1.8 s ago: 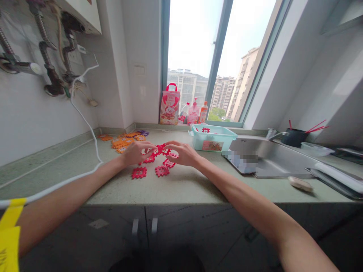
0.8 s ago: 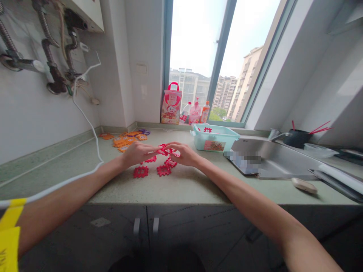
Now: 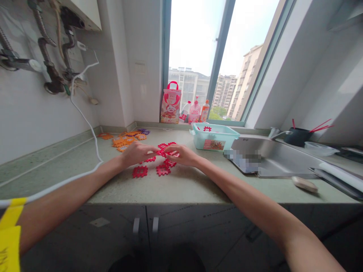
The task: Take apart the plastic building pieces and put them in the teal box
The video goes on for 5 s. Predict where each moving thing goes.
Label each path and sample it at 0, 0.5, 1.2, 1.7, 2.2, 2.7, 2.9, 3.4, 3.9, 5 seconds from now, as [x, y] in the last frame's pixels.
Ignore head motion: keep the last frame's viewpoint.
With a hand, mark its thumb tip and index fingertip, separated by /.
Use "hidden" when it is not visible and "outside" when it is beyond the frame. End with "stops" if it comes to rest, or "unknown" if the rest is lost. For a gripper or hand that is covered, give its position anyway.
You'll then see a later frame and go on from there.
red plastic building pieces: [161, 153] [160, 154] [162, 153] [161, 153] [162, 154] [164, 155] [169, 151] [204, 123] [200, 129] [200, 128]
left hand: [157, 154]/[159, 153] [158, 156]/[153, 157] [158, 154]/[155, 153] [159, 155]/[154, 155] [159, 157]/[154, 157] [159, 158]/[154, 157] [159, 158]/[156, 154] [152, 152]/[148, 154] [152, 153]/[146, 156] [148, 153]/[150, 153]
right hand: [167, 158]/[163, 155] [165, 158]/[161, 156] [167, 156]/[161, 156] [166, 157]/[161, 155] [167, 156]/[160, 157] [166, 161]/[162, 155] [171, 156]/[166, 150] [201, 126]/[203, 120] [198, 132]/[203, 134] [182, 154]/[176, 156]

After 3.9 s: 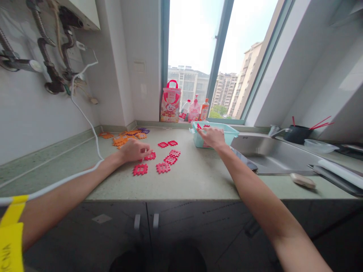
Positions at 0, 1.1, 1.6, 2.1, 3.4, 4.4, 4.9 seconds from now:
red square building piece: [163, 168] [163, 168] [163, 168] [163, 168] [163, 168] [162, 159] [161, 158]
pair of red square building pieces: [172, 158] [172, 158] [172, 158] [172, 158] [173, 153] [180, 134] [206, 127]
left hand: [152, 151]/[146, 154] [148, 151]/[150, 152] [140, 145]/[140, 148] [142, 151]/[142, 151] [154, 157]/[155, 155] [159, 162]/[163, 158] [158, 161]/[162, 160]
right hand: [197, 130]/[203, 132] [182, 153]/[176, 154] [181, 155]/[178, 154] [180, 156]/[178, 154] [173, 158]/[174, 153] [182, 139]/[180, 132] [203, 126]/[202, 126]

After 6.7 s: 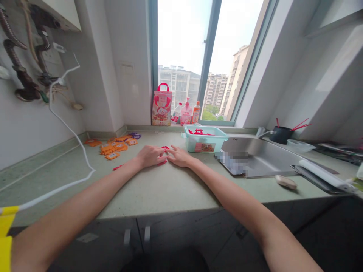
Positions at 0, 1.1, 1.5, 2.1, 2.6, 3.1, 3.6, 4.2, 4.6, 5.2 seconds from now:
red square building piece: [162, 162] [160, 160] [161, 158] [168, 147] [213, 117] hidden hidden hidden hidden hidden
small red building piece: [165, 148] [153, 146] [160, 157] hidden hidden hidden hidden hidden hidden hidden
red triangular building pieces: [117, 168] [117, 168] [117, 168] [117, 168] [117, 168] [117, 168] [117, 168] [117, 168] [131, 163] [166, 155]
left hand: [165, 157]/[159, 158] [155, 149]/[151, 141] [159, 163]/[162, 151] [157, 150]/[156, 148] [156, 152]/[154, 155] [156, 153]/[155, 154] [157, 154]/[155, 155] [139, 141]/[141, 147] [135, 171]/[138, 157] [167, 161]/[169, 152]
right hand: [167, 157]/[165, 151] [162, 166]/[160, 159] [164, 166]/[161, 155] [168, 152]/[167, 147] [210, 120]/[212, 119] [215, 124]/[213, 126] [223, 163]/[232, 152] [224, 164]/[230, 151] [206, 175]/[198, 168] [167, 162]/[165, 149]

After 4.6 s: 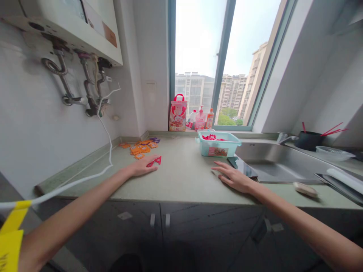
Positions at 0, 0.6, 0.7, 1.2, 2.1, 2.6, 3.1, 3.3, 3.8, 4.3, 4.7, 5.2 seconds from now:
red triangular building pieces: [154, 162] [182, 157] [180, 158] [183, 158] [182, 160] [183, 160] [184, 153] [184, 150] [190, 144] [221, 138] hidden hidden
left hand: [157, 168]/[159, 157] [183, 162]/[185, 155] [179, 163]/[180, 155] [178, 160]/[177, 159] [179, 161]/[179, 160] [179, 160]/[178, 159] [180, 152]/[179, 152] [180, 149]/[179, 149] [179, 152]/[178, 142] [177, 157]/[176, 148] [169, 152]/[166, 146] [150, 146]/[143, 144]
right hand: [218, 177]/[211, 170] [183, 163]/[181, 151] [184, 163]/[182, 153] [189, 156]/[185, 151] [187, 160]/[181, 160] [188, 160]/[187, 160] [189, 152]/[188, 153] [189, 151]/[188, 149] [196, 143]/[194, 142] [225, 139]/[223, 137] [206, 142]/[200, 143] [202, 146]/[197, 148]

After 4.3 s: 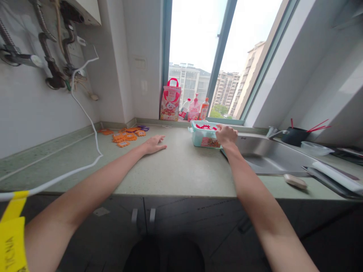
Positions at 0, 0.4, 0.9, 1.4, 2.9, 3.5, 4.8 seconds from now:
orange plastic building piece: hidden hidden hidden hidden [180, 150] [182, 149] [211, 128]
left hand: [167, 147]/[167, 137] [159, 141]/[155, 134] [138, 134]/[129, 132] [139, 140]/[137, 138] [168, 151]/[169, 145] [168, 150]/[169, 146] [166, 146]/[171, 138]
right hand: [220, 129]/[218, 127] [201, 130]/[194, 131] [196, 135]/[190, 137] [192, 139]/[186, 140] [181, 153]/[183, 152] [182, 152]/[182, 147] [173, 155]/[171, 152]

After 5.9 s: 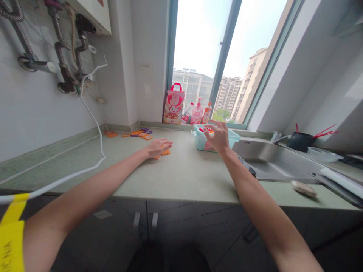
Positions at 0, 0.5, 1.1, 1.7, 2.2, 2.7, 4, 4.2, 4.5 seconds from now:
orange plastic building piece: [166, 153] [171, 151] [174, 155] [179, 154] [188, 134] [213, 132] hidden hidden hidden
orange plastic building piece: hidden [163, 149] [167, 150] [167, 151] [167, 150] [166, 154] [176, 155] stops
left hand: [171, 145]/[172, 145] [171, 153]/[171, 150] [175, 151]/[174, 152] [174, 156]/[174, 151] [172, 154]/[173, 150] [172, 150]/[172, 149] [173, 158]/[168, 157] stops
right hand: [205, 129]/[204, 128] [190, 143]/[187, 144] [177, 158]/[174, 153] [174, 159]/[176, 155] [189, 139]/[188, 136] [210, 132]/[214, 135] [177, 159]/[175, 155] stops

